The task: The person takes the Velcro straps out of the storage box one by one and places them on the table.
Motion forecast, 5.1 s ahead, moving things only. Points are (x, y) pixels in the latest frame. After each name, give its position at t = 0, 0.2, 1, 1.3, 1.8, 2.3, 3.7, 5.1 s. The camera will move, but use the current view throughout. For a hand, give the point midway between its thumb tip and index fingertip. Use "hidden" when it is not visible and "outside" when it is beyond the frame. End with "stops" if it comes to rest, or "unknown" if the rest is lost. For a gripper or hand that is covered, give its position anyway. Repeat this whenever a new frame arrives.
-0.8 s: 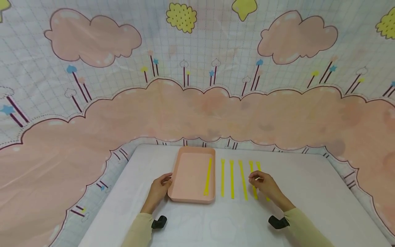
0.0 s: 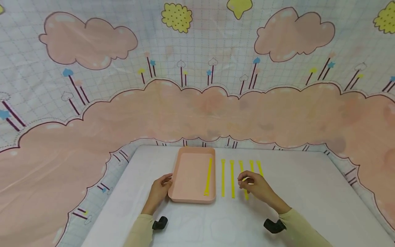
yellow Velcro strap: (209, 176) (209, 176) (209, 176) (209, 176) (209, 176) (209, 176) (205, 179) (199, 184)
right hand: (234, 182) (230, 182) (214, 179) (208, 177) (200, 177) (196, 180) stops

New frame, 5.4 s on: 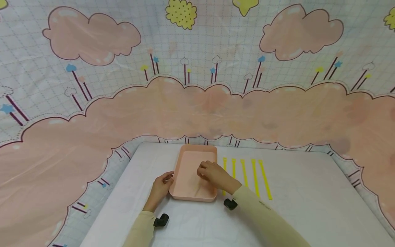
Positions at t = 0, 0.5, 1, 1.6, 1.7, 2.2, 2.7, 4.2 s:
yellow Velcro strap: (201, 180) (198, 175) (204, 175) (213, 173) (216, 172) (227, 173) (241, 176) (277, 179)
right hand: (197, 177) (196, 175) (199, 171) (210, 166) (212, 166) (225, 166) (238, 167) (272, 169)

